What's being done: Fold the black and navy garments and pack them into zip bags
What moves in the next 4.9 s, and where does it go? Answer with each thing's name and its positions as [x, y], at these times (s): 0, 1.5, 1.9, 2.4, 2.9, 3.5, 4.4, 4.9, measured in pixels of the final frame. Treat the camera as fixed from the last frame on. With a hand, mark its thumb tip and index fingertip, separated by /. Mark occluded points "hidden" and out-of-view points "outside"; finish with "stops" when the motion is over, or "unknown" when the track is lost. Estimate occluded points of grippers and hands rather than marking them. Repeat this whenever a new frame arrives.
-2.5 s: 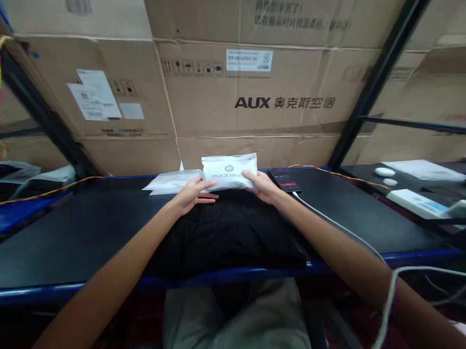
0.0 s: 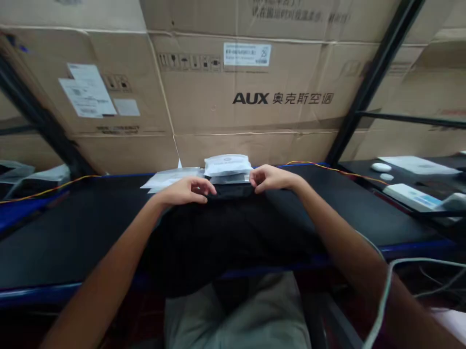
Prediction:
black garment: [229, 233] [229, 218] [228, 209] [214, 208] [219, 204] [222, 207] [223, 199] [228, 200]
left hand: [208, 202]/[215, 197] [218, 225]/[216, 225] [214, 202]/[207, 202] [182, 199]/[171, 201] [204, 185]/[203, 186] [212, 206]/[204, 200] [217, 195]/[218, 177] [223, 206]/[223, 199]
right hand: [258, 193]/[256, 188] [250, 227]/[250, 219] [257, 199]/[250, 200] [240, 209]/[235, 200] [239, 210]/[236, 201] [238, 209]/[236, 201] [228, 203]/[225, 189] [237, 191]/[230, 181]

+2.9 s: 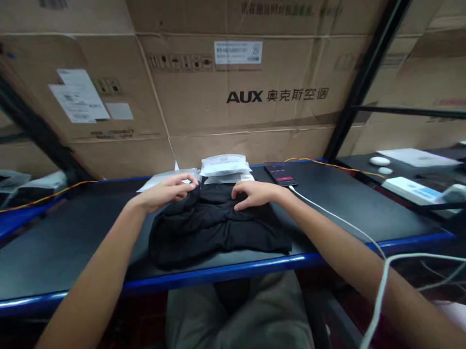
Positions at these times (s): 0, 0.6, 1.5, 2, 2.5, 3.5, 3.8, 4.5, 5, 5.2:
black garment: [215, 206] [219, 208] [219, 200] [224, 200] [223, 197] [236, 206] [233, 210] [223, 212] [235, 169] [240, 166]
frosted ROCKBROS zip bag: [164, 179] [164, 179] [164, 179] [164, 179] [164, 179] [164, 179] [164, 179] [174, 172] [187, 204] [199, 216]
left hand: [200, 187]/[199, 188] [209, 207]/[201, 202] [212, 196]/[213, 177] [220, 207]/[220, 199] [215, 197]/[211, 182] [233, 227]/[244, 212] [231, 210]/[238, 212] [172, 168]/[175, 167] [184, 179]/[183, 175] [207, 186]/[202, 182]
right hand: [236, 210]/[233, 201] [235, 209]/[233, 201] [225, 203]/[222, 189] [234, 191]/[226, 181] [229, 181]/[232, 183] [246, 202]/[233, 197] [235, 205]/[226, 196] [238, 221]/[222, 204] [238, 182]/[229, 164] [239, 178]/[232, 160]

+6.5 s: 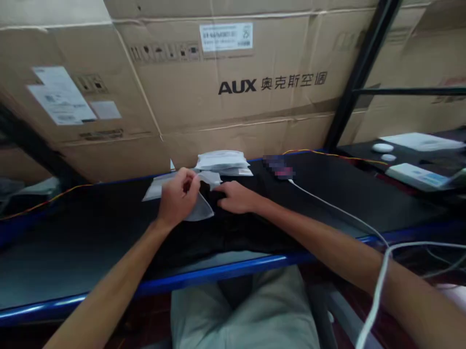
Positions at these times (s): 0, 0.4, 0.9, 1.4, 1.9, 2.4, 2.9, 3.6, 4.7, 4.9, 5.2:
frosted ROCKBROS zip bag: [199, 197] [208, 191] [212, 203] [213, 200] [213, 209] [214, 238] [206, 205] [213, 196] [223, 201] [211, 195] [221, 158]
left hand: [197, 177]/[194, 183] [211, 187]/[209, 193] [217, 191]/[214, 187] [224, 187]/[214, 186] [208, 185]/[201, 176] [215, 180]/[210, 179] [196, 171]/[191, 173] [209, 187]/[210, 176] [218, 199]/[219, 186] [196, 174]/[206, 175] [193, 168]/[198, 164]
right hand: [221, 202]/[211, 200] [212, 188]/[210, 185] [215, 202]/[214, 198] [214, 193]/[213, 192] [214, 178]/[216, 176] [213, 182]/[212, 190] [222, 192]/[227, 196] [219, 194]/[216, 177] [225, 213]/[215, 189] [224, 196]/[216, 193] [237, 153]/[233, 161]

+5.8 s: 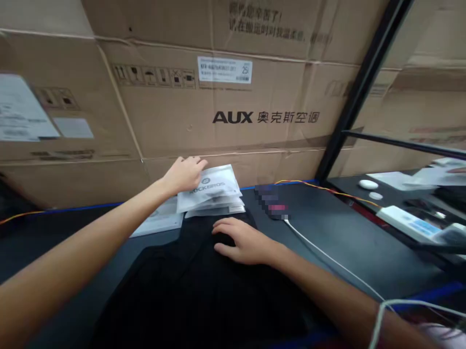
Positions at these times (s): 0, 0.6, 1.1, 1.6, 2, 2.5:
black garment: [208, 289] [208, 289] [202, 305] [195, 285] [209, 286] [204, 272]
left hand: [200, 173]/[206, 167] [221, 196]/[217, 176] [191, 240]/[187, 230] [181, 235]/[181, 235] outside/[194, 306] [165, 276]/[178, 267]
right hand: [217, 249]/[211, 238] [213, 266]/[208, 246] [238, 243]/[230, 222] [245, 222]/[240, 221] [256, 305]/[246, 278] [253, 259]/[246, 260]

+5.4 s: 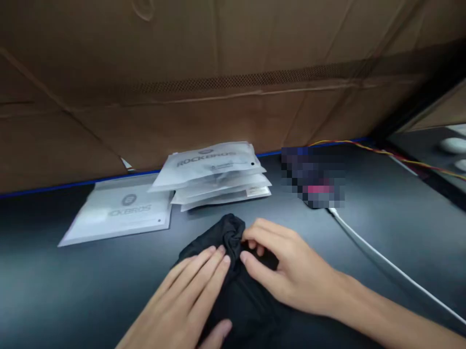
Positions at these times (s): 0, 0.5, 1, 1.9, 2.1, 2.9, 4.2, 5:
black garment: [232, 276] [215, 265] [218, 255] [226, 276] [238, 281] [249, 323] hidden [251, 309]
frosted ROCKBROS zip bag: [122, 208] [122, 208] [122, 208] [120, 210] [115, 277] [159, 316] [205, 318] [223, 320]
left hand: [212, 307]/[225, 255] [203, 276]/[193, 247] [208, 310]/[209, 288] [144, 233]/[146, 226] [147, 246]/[114, 271] [187, 308]/[179, 332] outside unknown
right hand: [246, 255]/[241, 253] [245, 244]/[244, 215] [246, 249]/[238, 210] [230, 327]/[213, 248] [243, 295]/[224, 239] [241, 344]/[234, 288] [203, 339]/[196, 255] [221, 331]/[201, 283]

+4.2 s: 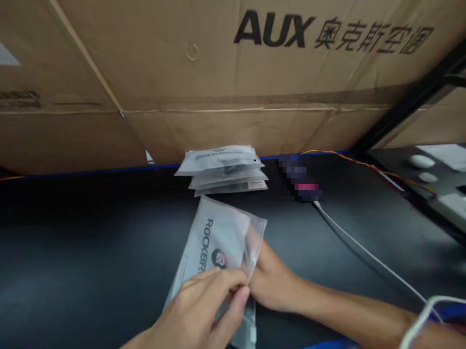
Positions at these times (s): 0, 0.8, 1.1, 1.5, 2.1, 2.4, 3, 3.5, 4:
frosted ROCKBROS zip bag: [216, 267] [229, 273] [234, 276] [235, 263] [230, 243] [228, 241] [210, 301] [231, 277] [225, 277]
right hand: [219, 267]/[212, 219] [228, 271]/[214, 242] [247, 222]/[235, 229] [239, 248]/[223, 228] [219, 281]/[221, 222] [222, 272]/[217, 222] [242, 228]/[240, 225] [254, 213]/[256, 213] [258, 209]/[258, 212]

